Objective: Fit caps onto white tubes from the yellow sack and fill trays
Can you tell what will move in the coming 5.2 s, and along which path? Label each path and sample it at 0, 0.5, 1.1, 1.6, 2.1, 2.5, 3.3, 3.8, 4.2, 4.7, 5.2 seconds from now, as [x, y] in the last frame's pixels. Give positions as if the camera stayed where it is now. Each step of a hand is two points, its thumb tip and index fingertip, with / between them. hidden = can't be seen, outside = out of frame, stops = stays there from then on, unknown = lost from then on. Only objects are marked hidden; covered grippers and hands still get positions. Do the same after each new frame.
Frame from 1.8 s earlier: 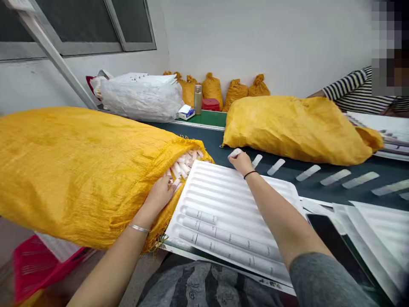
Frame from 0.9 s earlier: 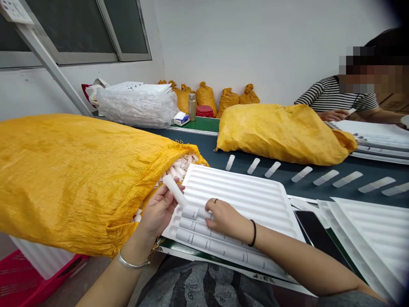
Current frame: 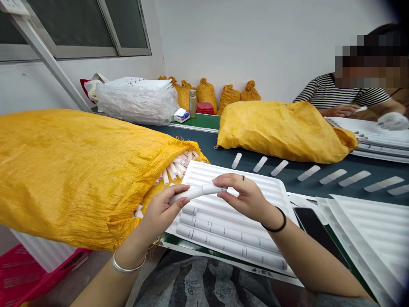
white tube: [187, 194] [187, 195] [197, 193] [198, 192] [225, 158] [229, 157] [235, 155] stops
white tube: hidden hidden hidden hidden [172, 185] [169, 180] [182, 176] [189, 181] [190, 181] [224, 154] [240, 155]
white printed cap: [189, 210] [189, 210] [189, 210] [189, 210] [189, 210] [189, 210] [205, 179] [210, 185] [206, 192] hidden hidden
left hand: [186, 200]/[188, 188] [191, 201]/[195, 191] [192, 201]/[203, 188] [195, 201]/[201, 186] [173, 189]/[168, 178] [164, 189]/[167, 186] [175, 188]/[173, 181] [189, 200]/[191, 186] [194, 201]/[198, 189] [147, 180]/[137, 171] [155, 193]/[162, 179]
right hand: [221, 194]/[213, 185] [216, 195]/[209, 184] [215, 187]/[212, 191] [212, 195]/[206, 184] [220, 164]/[220, 161] [226, 163]/[232, 164] [210, 186]/[203, 174] [214, 190]/[208, 181] [209, 196]/[203, 188] [223, 158]/[225, 156] [222, 172]/[224, 168]

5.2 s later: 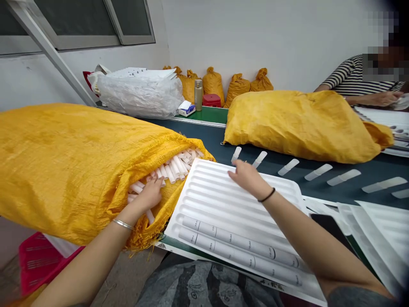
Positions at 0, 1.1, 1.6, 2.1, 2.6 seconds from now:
white tube: hidden [191, 201] [189, 204] [227, 155] [261, 157]
white printed cap: [191, 223] [207, 197] [211, 197] hidden hidden
white tube: hidden hidden hidden [169, 190] [171, 181]
left hand: [158, 192]/[164, 177] [183, 204]/[192, 190] [190, 206]/[194, 195] [169, 188]/[172, 182] [167, 184]/[169, 178]
right hand: [229, 173]/[232, 167] [216, 203]/[205, 192] [218, 204]/[210, 192] [223, 161]/[223, 157] [218, 182]/[221, 182]

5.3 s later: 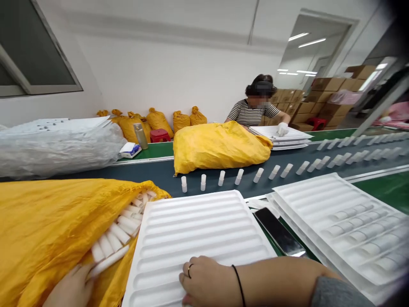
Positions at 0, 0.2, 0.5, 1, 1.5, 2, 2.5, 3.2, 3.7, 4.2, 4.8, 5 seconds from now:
white tube: hidden [91, 262] [51, 294] outside outside hidden hidden [120, 275] [173, 187] [178, 205] stops
white printed cap: hidden hidden hidden [177, 249] [170, 255] [168, 259] [168, 270] [174, 257] hidden hidden hidden hidden
white tube: hidden hidden hidden hidden hidden hidden hidden hidden hidden hidden [80, 285] outside
white printed cap: hidden hidden hidden hidden hidden hidden hidden hidden hidden [218, 281] [212, 265] [192, 242]
right hand: outside/[185, 281] [186, 301]/[188, 290] [181, 269]/[179, 276] [167, 252]/[176, 237] [165, 264]/[162, 252] [174, 261]/[165, 250] [175, 275]/[163, 264] [177, 261]/[168, 252] [184, 185]/[188, 186] [190, 197]/[191, 191] [214, 273]/[210, 270] [194, 256]/[184, 244]

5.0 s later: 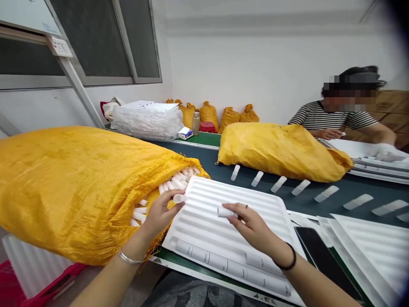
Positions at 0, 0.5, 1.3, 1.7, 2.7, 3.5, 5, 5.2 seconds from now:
white tube: [180, 199] [206, 212] [209, 217] [206, 184] [256, 176] stops
white tube: hidden hidden hidden hidden [184, 193] [208, 217] [238, 171] [238, 171]
white printed cap: hidden [254, 257] [254, 257] [254, 257] [253, 254] [237, 208] hidden hidden
left hand: [182, 202]/[181, 193] [207, 218]/[208, 210] [212, 222]/[216, 206] [188, 200]/[185, 182] [185, 192]/[184, 185] [215, 221]/[217, 210] [160, 197]/[166, 192] [162, 196]/[163, 196]
right hand: [230, 218]/[223, 208] [239, 213]/[229, 203] [224, 218]/[218, 206] [218, 186]/[216, 183] [263, 262]/[257, 261] [241, 216]/[235, 204] [234, 172]/[235, 173] [290, 181]/[255, 185]

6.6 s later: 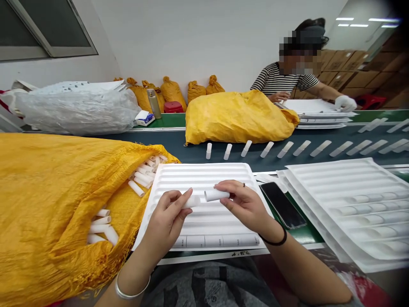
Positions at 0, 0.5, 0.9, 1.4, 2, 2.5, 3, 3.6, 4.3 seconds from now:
white tube: [190, 201] [186, 202] [185, 200] [189, 198] [183, 200] [175, 200] [167, 202] [207, 147] [219, 149]
white printed cap: [217, 194] [214, 196] [211, 195] [214, 195] [211, 197] [204, 197] [200, 200] hidden hidden
white tube: hidden hidden hidden hidden hidden hidden hidden [137, 190] [159, 187]
left hand: [187, 209]/[193, 191] [187, 211]/[188, 194] [184, 210]/[187, 196] [191, 210]/[194, 199] [192, 210]/[195, 202] [187, 210]/[190, 198] [186, 211]/[188, 202] [136, 192]/[141, 190] [160, 185]/[163, 178]
right hand: [223, 200]/[217, 188] [222, 202]/[215, 190] [218, 197]/[212, 188] [221, 195]/[214, 187] [216, 196]/[211, 191] [209, 189]/[204, 191] [200, 206]/[195, 198] [207, 155]/[211, 154] [268, 220]/[262, 217]

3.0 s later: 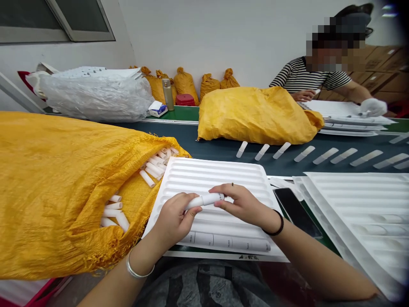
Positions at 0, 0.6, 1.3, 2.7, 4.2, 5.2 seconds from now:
white tube: [198, 201] [225, 144] [246, 147] stops
white tube: hidden [148, 180] [176, 180] [197, 196] [234, 147] [234, 147]
white printed cap: hidden hidden [273, 225] [218, 192] hidden hidden
white tube: hidden hidden hidden hidden [139, 190] [191, 197]
white printed cap: [259, 245] [259, 245] [259, 245] [259, 245] hidden [225, 195]
left hand: [200, 208]/[201, 198] [146, 182]/[152, 180] [176, 178]/[178, 172] [198, 202]/[200, 194] [142, 185]/[138, 190] [190, 204]/[189, 193]
right hand: [214, 204]/[209, 196] [220, 152]/[224, 151] [282, 227]/[275, 223] [226, 193]/[218, 185] unknown

